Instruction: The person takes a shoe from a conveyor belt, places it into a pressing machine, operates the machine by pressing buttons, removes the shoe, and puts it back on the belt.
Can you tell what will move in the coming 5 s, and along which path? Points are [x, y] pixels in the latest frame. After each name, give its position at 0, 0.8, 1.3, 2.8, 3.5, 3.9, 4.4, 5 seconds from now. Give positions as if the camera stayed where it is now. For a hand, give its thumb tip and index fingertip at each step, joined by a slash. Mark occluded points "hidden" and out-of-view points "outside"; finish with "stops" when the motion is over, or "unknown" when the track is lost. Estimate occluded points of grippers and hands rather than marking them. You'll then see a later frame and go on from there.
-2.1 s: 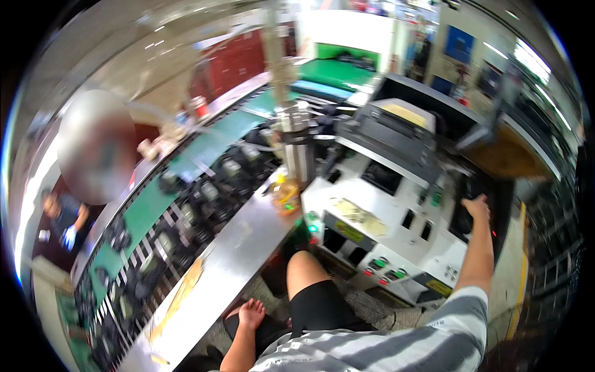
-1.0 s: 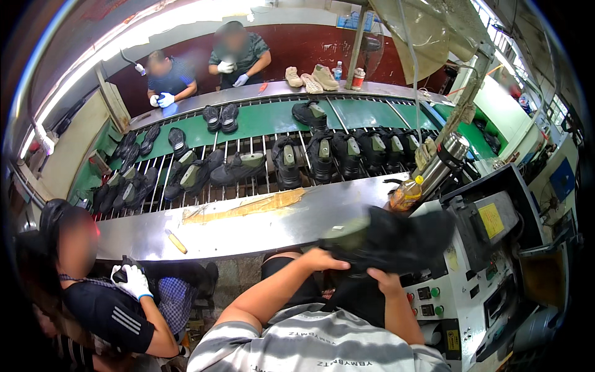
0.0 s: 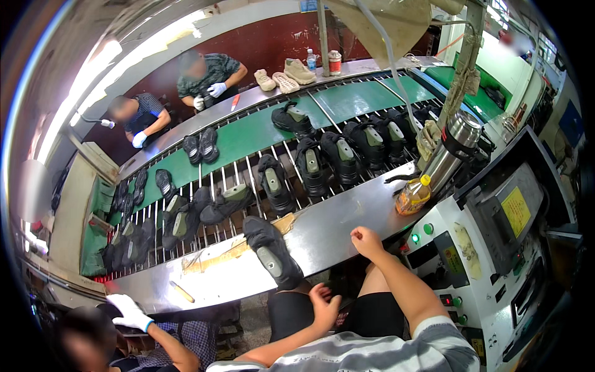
black sneaker on green last: [292, 120] [295, 118] [298, 117] [545, 297] [535, 287] [535, 287] hidden hidden
left hand: [338, 296]/[322, 285] [312, 116]/[287, 124] [289, 117]/[295, 118] [411, 280]/[413, 279] [446, 329]/[444, 327] [445, 327]/[441, 327] [419, 316]/[401, 320] [388, 308]/[377, 317]
right hand: [353, 237]/[354, 234] [361, 222]/[366, 223] [357, 223]/[363, 225] [545, 296]/[557, 297] [485, 365]/[482, 369] [461, 370]/[457, 371] [414, 305]/[407, 307] [382, 297]/[377, 299]

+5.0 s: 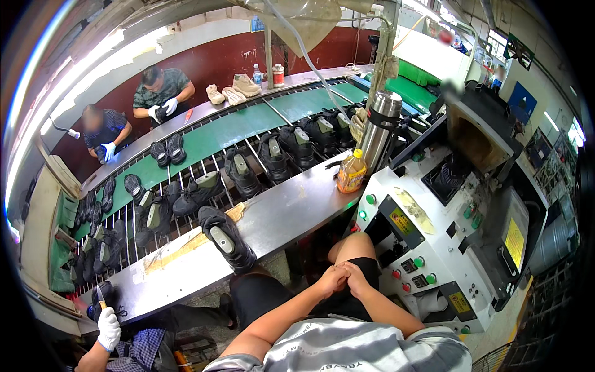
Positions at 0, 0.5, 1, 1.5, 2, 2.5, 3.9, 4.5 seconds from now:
black sneaker on green last: [226, 239] [226, 239] [226, 239] [226, 239] [226, 239] [226, 239] [199, 258] [214, 240]
black sneaker on green last: [450, 175] [450, 175] [450, 175] [450, 175] [451, 178] [463, 191] [223, 238] [243, 233]
left hand: [349, 271]/[339, 282] [354, 269]/[345, 277] [354, 262]/[348, 272] [307, 232]/[304, 238] [290, 226]/[287, 233] [292, 250]/[288, 256] [204, 272]/[186, 251] [222, 254]/[203, 236]
right hand: [342, 268]/[337, 270] [349, 262]/[343, 270] [350, 258]/[344, 266] [397, 211]/[399, 211] [450, 166]/[472, 171] [439, 198]/[460, 201] [213, 243]/[224, 215] [236, 240]/[247, 213]

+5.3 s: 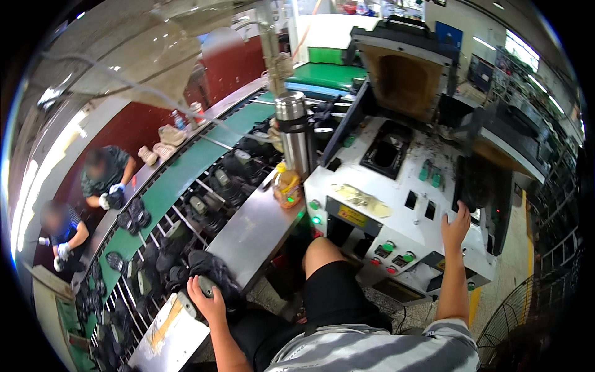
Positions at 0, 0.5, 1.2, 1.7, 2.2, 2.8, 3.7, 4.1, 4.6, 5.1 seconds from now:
black sneaker on green last: [474, 186] [475, 183] [465, 213] [153, 322] [184, 336] [178, 332] [169, 326] stops
left hand: [211, 290]/[196, 278] [211, 285]/[207, 276] [322, 306]/[324, 294] [187, 368]/[182, 343] [195, 348]/[184, 350] unknown
right hand: [448, 214]/[460, 201] [469, 182]/[486, 171] [443, 226]/[448, 220] [231, 328]/[211, 310] [342, 219]/[342, 214] [404, 139]/[411, 137] [399, 151]/[401, 149] [364, 158]/[365, 157] [402, 142]/[407, 140] [403, 142]/[410, 146]

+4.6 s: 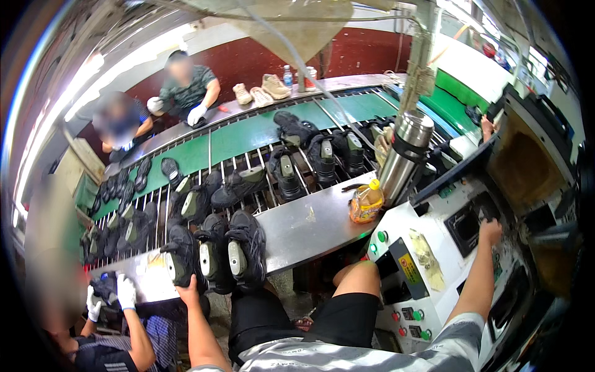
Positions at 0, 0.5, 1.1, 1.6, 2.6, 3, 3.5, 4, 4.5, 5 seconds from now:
black sneaker on green last: [215, 253] [215, 253] [215, 253] [215, 253] [216, 239] [229, 208] [235, 178] [235, 180] [233, 199] [237, 186]
black sneaker on green last: [245, 249] [245, 249] [245, 249] [245, 249] [247, 242] [260, 213] [268, 171] [264, 175] stops
left hand: [193, 277]/[179, 275] [193, 276]/[178, 273] [190, 278]/[176, 283] [224, 280]/[202, 268] [229, 266]/[209, 253] [243, 227]/[224, 215] [252, 198]/[234, 189] [250, 211]/[229, 197] [256, 224]/[234, 214] [255, 214]/[232, 204]
right hand: [486, 219]/[491, 221] [487, 220]/[490, 226] [485, 219]/[488, 225] [484, 219]/[495, 217] [238, 271]/[257, 253] [252, 238]/[273, 221] [264, 192]/[278, 173] [300, 119]/[304, 113] [310, 120]/[313, 126] [292, 123]/[302, 118]

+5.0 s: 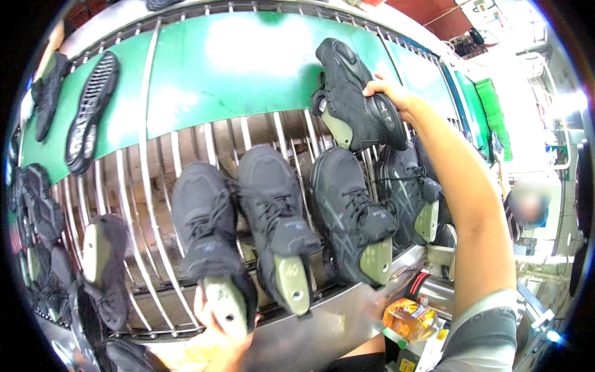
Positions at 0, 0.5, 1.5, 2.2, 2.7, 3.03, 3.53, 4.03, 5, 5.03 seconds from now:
black sneaker on green last: [212, 246] [219, 261] [249, 284] stops
black sneaker on green last: [135, 358] [135, 358] [135, 358] [135, 358] [135, 358] [135, 358] [149, 362] [180, 313] [186, 288] [186, 288]
black sneaker on green last: [358, 96] [488, 218] outside outside hidden hidden hidden hidden hidden hidden
left hand: [259, 309]/[210, 296] [247, 298]/[210, 280] [282, 333]/[278, 332] outside outside outside outside [193, 332]/[152, 314] [96, 311]/[72, 294] [97, 317]/[70, 300]
right hand: [366, 93]/[371, 78] [471, 250]/[538, 187] outside outside outside [349, 365]/[350, 366] [325, 367]/[327, 368] [345, 362]/[346, 365] stops

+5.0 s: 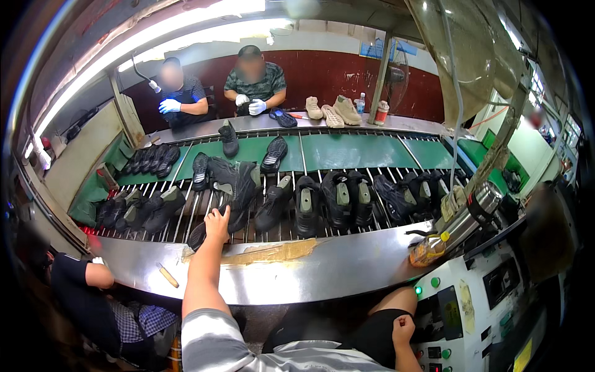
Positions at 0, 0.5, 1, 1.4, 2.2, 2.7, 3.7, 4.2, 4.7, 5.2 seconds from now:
black sneaker on green last: [208, 231] [259, 253] [484, 291] [519, 285] [512, 274] hidden hidden hidden hidden hidden
black sneaker on green last: [221, 173] [221, 173] [221, 173] [221, 173] [221, 173] [221, 173] [228, 170] [228, 171] [200, 194] [312, 283]
left hand: [222, 234]/[223, 206] [252, 251]/[269, 242] [391, 261]/[392, 263] [354, 277]/[354, 279] [419, 285]/[419, 284] [330, 264]/[341, 263] [230, 179]/[230, 179] [222, 180]/[219, 183] [186, 219]/[184, 217] [281, 305]/[279, 296]
right hand: [397, 318]/[397, 320] [379, 309]/[382, 302] [489, 302]/[484, 279] [523, 280]/[534, 285] [456, 340]/[456, 343] [372, 327]/[374, 330] [309, 301]/[316, 304] [303, 297]/[311, 301] [303, 299]/[310, 302] [316, 309]/[334, 279]

